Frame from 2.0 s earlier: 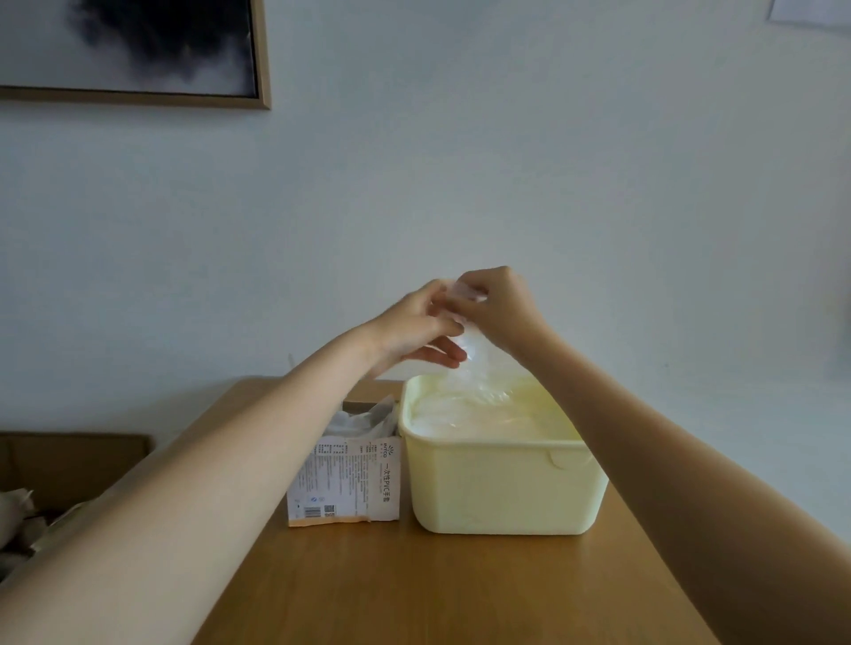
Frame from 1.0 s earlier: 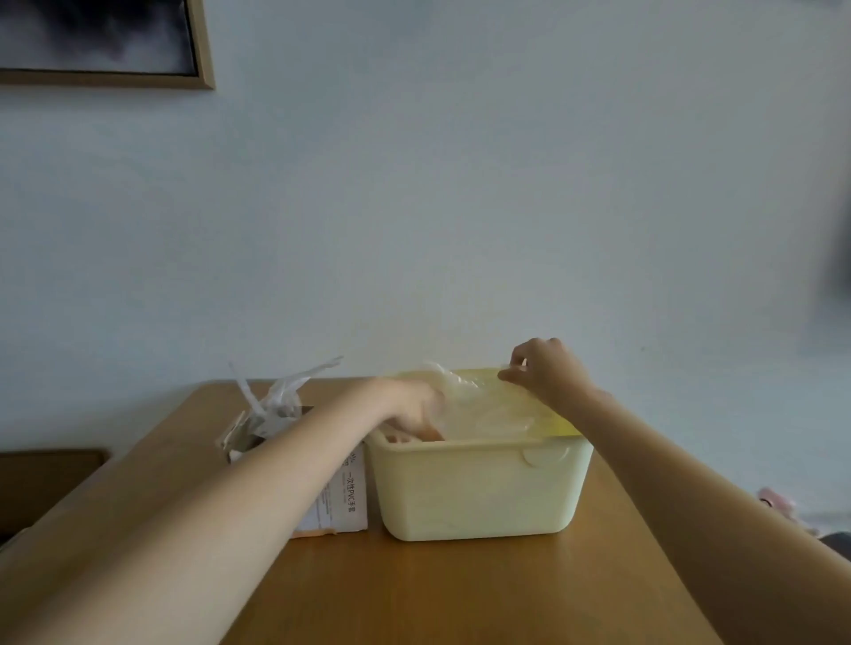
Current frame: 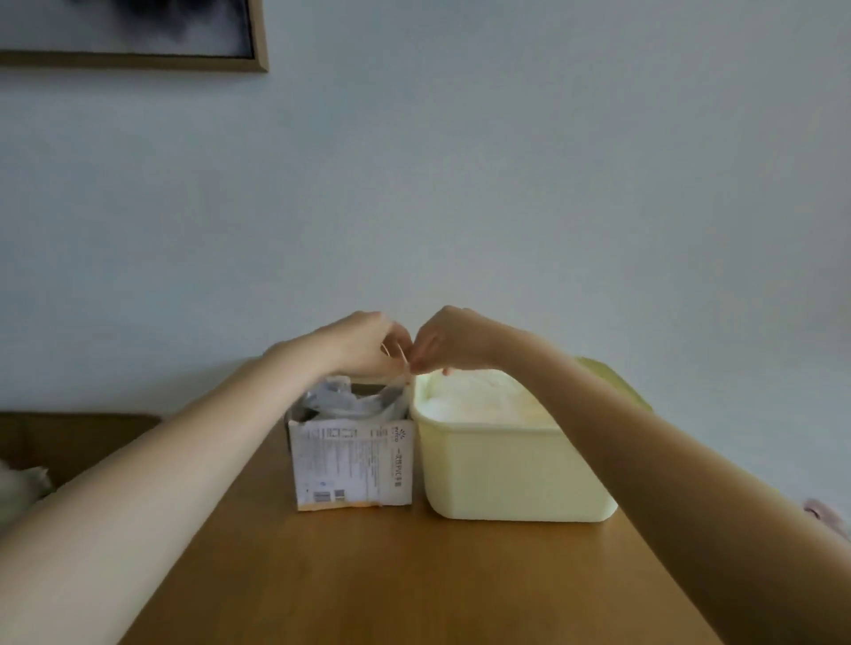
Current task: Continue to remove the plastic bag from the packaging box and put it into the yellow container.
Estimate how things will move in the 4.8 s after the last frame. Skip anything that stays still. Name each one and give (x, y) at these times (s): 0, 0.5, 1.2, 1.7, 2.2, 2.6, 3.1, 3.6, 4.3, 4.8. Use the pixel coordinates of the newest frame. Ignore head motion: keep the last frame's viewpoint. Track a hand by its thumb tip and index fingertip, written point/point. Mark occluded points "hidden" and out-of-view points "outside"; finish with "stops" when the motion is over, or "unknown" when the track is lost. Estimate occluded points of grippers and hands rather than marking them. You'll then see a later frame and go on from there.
clear plastic bag: (348, 396) (334, 365) (448, 338) (460, 350) (463, 357) (474, 360) (521, 389) (497, 400) (471, 401) hidden
left hand: (409, 365)/(415, 363) (348, 363)/(335, 360) (413, 336)/(405, 333) (377, 342)/(379, 318) (462, 285)/(450, 299) (391, 322)/(368, 332) (450, 413)/(487, 394) (484, 435)/(466, 427) (386, 351)/(393, 353) (370, 407)/(371, 402)
right hand: (412, 370)/(411, 368) (354, 332)/(352, 338) (507, 285)/(498, 301) (505, 280)/(482, 281) (471, 275)/(470, 291) (565, 319)/(572, 328) (558, 345)/(568, 341) (526, 441)/(513, 413) (400, 374)/(389, 372) (375, 374)/(385, 380)

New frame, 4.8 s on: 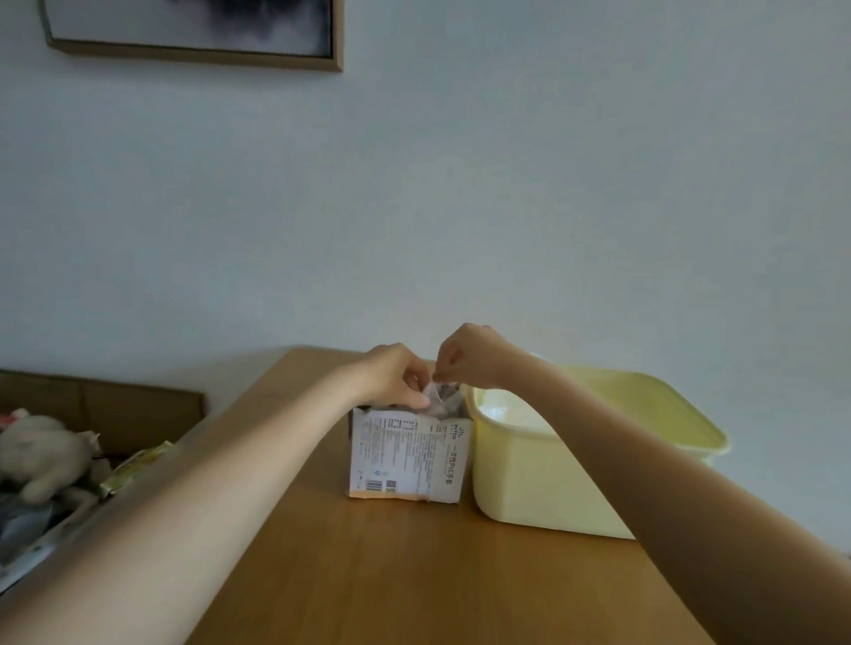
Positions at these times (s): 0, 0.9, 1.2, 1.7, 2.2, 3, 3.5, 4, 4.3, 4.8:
clear plastic bag: (436, 399) (433, 386) (454, 356) (474, 363) (513, 329) (502, 301) (511, 330) (573, 398) (565, 404) (556, 408)
left hand: (432, 402)/(432, 398) (419, 412)/(410, 417) (399, 416)/(393, 418) (498, 286)/(497, 292) (509, 301)/(501, 301) (452, 271)/(450, 274) (419, 275)/(411, 278) (522, 428)/(553, 404) (531, 439)/(553, 399) (529, 429)/(540, 409)
right hand: (438, 372)/(445, 378) (447, 354)/(439, 357) (512, 277)/(494, 275) (504, 252)/(500, 257) (544, 240)/(544, 248) (537, 270)/(540, 279) (602, 323)/(599, 332) (615, 380)/(631, 373) (573, 443)/(551, 395) (565, 438)/(563, 417)

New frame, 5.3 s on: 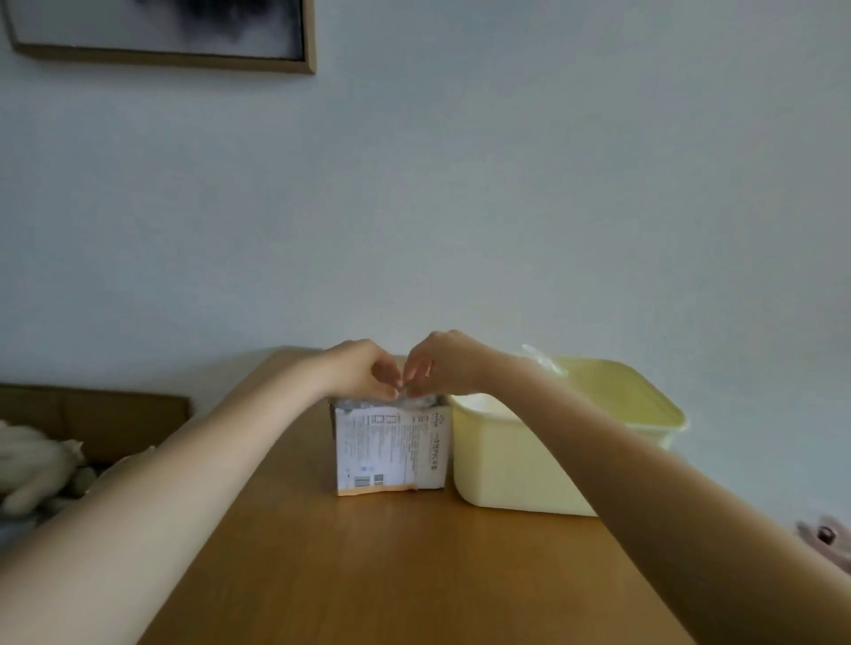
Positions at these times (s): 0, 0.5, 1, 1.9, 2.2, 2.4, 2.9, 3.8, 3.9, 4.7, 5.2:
clear plastic bag: hidden hidden (422, 396) (421, 377) (414, 369) (414, 366) (485, 336) (526, 373) (532, 385) (534, 399) (517, 387)
left hand: (399, 394)/(405, 387) (433, 390)/(435, 385) (427, 373)/(430, 377) (415, 395)/(420, 394) (405, 402)/(392, 407) (398, 404)/(389, 397) (417, 268)/(424, 285) (453, 294)/(440, 302) (512, 308)/(495, 296) (512, 414)/(514, 400) (379, 349)/(391, 351)
right hand: (405, 389)/(403, 380) (418, 355)/(409, 343) (435, 378)/(444, 375) (409, 379)/(416, 376) (439, 324)/(422, 333) (449, 317)/(435, 317) (516, 250)/(501, 247) (620, 356)/(601, 357) (628, 371)/(612, 368) (558, 435)/(551, 416) (386, 370)/(412, 387)

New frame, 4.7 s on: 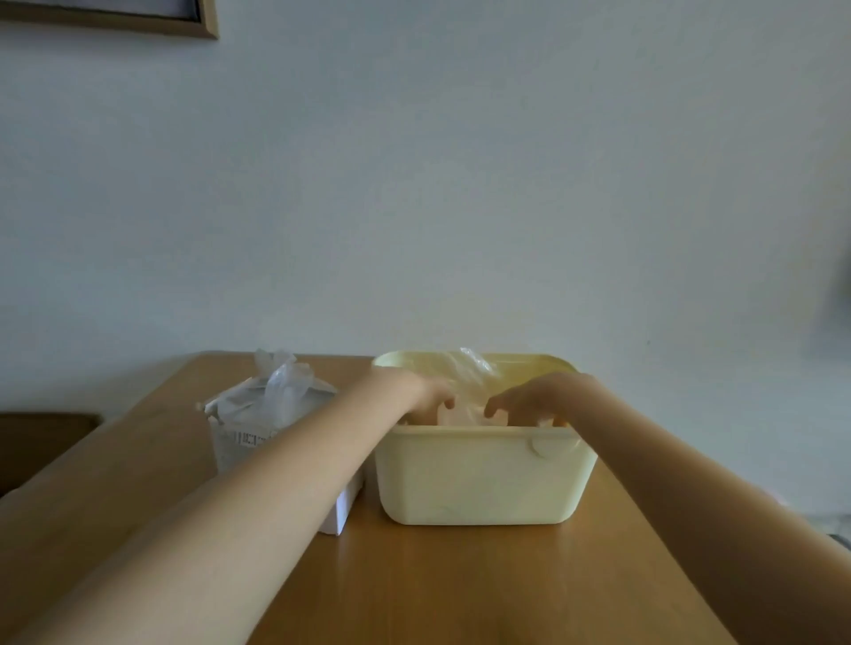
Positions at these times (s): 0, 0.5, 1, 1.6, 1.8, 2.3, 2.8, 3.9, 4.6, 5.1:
white cardboard packaging box: (266, 443) (266, 443) (270, 480) (283, 475) (285, 474) (302, 474) stops
clear plastic bag: (465, 402) (441, 393) hidden hidden hidden hidden hidden hidden hidden hidden
clear plastic bag: (283, 386) (286, 395) (305, 383) (320, 399) (338, 368) (420, 324) (449, 319) (485, 383) (446, 385) (446, 385)
left hand: (444, 419)/(449, 402) (288, 356)/(304, 357) (305, 416)/(312, 416) (296, 429)/(279, 425) (301, 431)/(285, 424) (357, 253)/(359, 238) (442, 282)/(433, 294) (439, 425)/(458, 388) (431, 369)/(440, 363) (268, 344)/(294, 353)
right hand: (493, 438)/(489, 416) (292, 380)/(323, 398) (334, 374)/(319, 388) (333, 386)/(331, 375) (375, 313)/(358, 314) (435, 269)/(432, 246) (472, 272)/(469, 285) (550, 373)/(543, 380) (492, 369)/(498, 357) (324, 370)/(314, 349)

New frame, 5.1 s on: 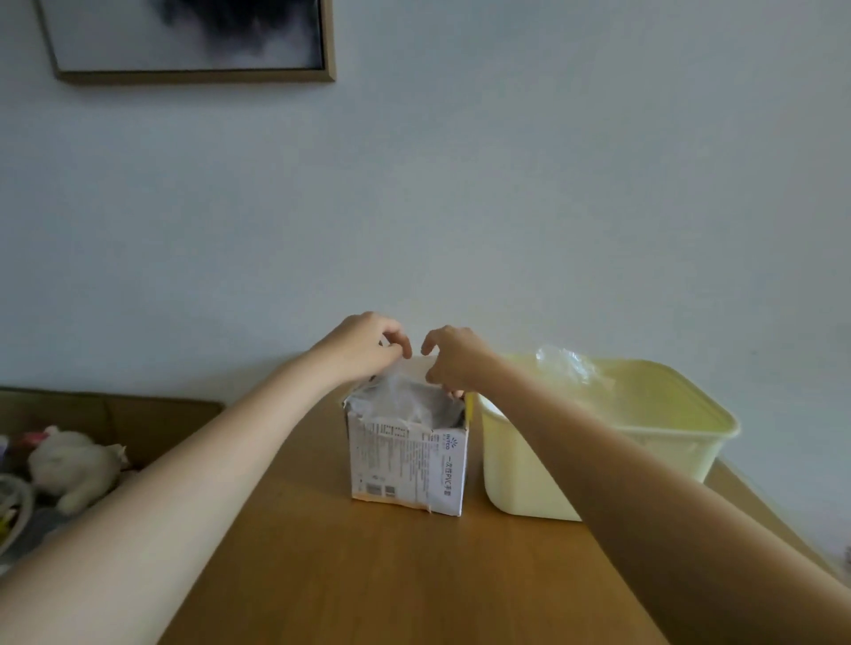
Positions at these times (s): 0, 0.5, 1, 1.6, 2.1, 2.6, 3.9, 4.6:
clear plastic bag: (396, 394) (431, 376) (481, 335) (544, 316) (542, 309) (540, 344) (555, 403) (530, 384)
left hand: (394, 343)/(414, 352) (416, 397)/(413, 404) (419, 403)/(426, 394) (554, 286)/(547, 294) (525, 292)/(516, 294) (456, 295)/(449, 308) (543, 397)/(550, 390) (418, 375)/(428, 365)
right hand: (437, 367)/(425, 350) (475, 332)/(463, 335) (572, 279)/(562, 267) (559, 218)/(543, 246) (560, 303)/(562, 306) (620, 345)/(626, 353) (575, 432)/(557, 399) (441, 379)/(440, 375)

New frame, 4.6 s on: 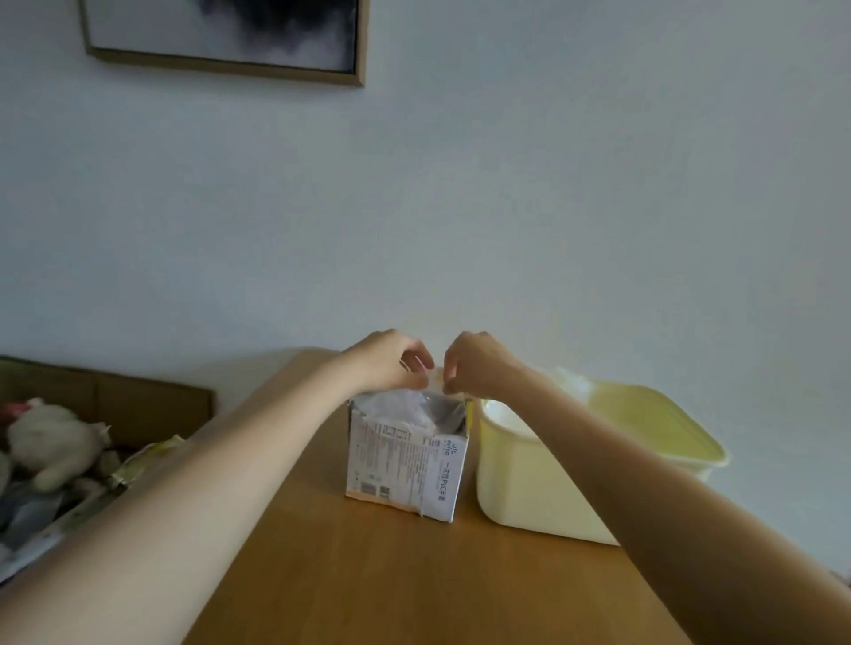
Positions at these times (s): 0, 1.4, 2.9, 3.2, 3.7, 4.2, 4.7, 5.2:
clear plastic bag: (425, 399) (587, 346) (602, 406) (580, 415) (580, 419) (537, 412) stops
clear plastic bag: hidden (413, 384) (413, 384) (413, 384) (413, 384) (413, 384) (436, 377) (479, 355)
left hand: (424, 379)/(434, 371) (554, 245)/(540, 272) (515, 436)/(543, 392) (522, 440)/(536, 408) (527, 439)/(522, 423) (424, 358)/(425, 343) (413, 398)/(408, 407) (414, 413)/(411, 410)
right hand: (445, 386)/(445, 382) (571, 251)/(579, 251) (616, 377)/(633, 368) (592, 457)/(562, 411) (606, 466)/(588, 435) (458, 351)/(468, 354) (472, 349)/(471, 357) (562, 314)/(557, 307)

